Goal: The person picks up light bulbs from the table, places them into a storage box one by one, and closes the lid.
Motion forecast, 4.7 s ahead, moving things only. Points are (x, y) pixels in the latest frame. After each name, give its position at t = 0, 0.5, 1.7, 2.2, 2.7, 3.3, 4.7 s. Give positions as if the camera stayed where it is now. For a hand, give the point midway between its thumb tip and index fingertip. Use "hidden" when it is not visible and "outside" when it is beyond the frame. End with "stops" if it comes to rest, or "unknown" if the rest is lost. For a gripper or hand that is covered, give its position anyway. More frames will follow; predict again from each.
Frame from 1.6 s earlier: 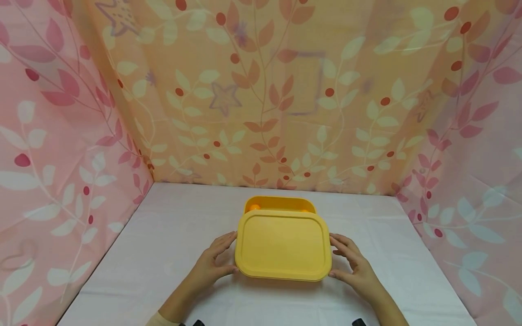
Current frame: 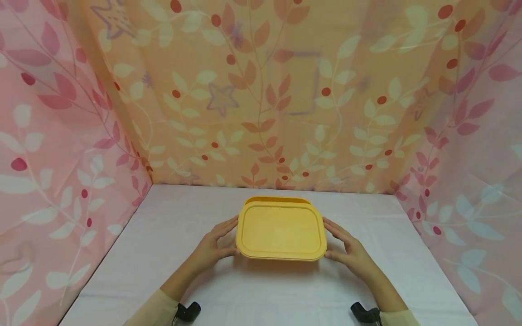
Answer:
yellow plastic box lid: (281, 231) (280, 224) (279, 219) stops
left hand: (238, 238) (240, 229) (242, 221) unknown
right hand: (324, 240) (321, 232) (316, 225) (315, 224) (315, 225) (316, 228) (317, 231)

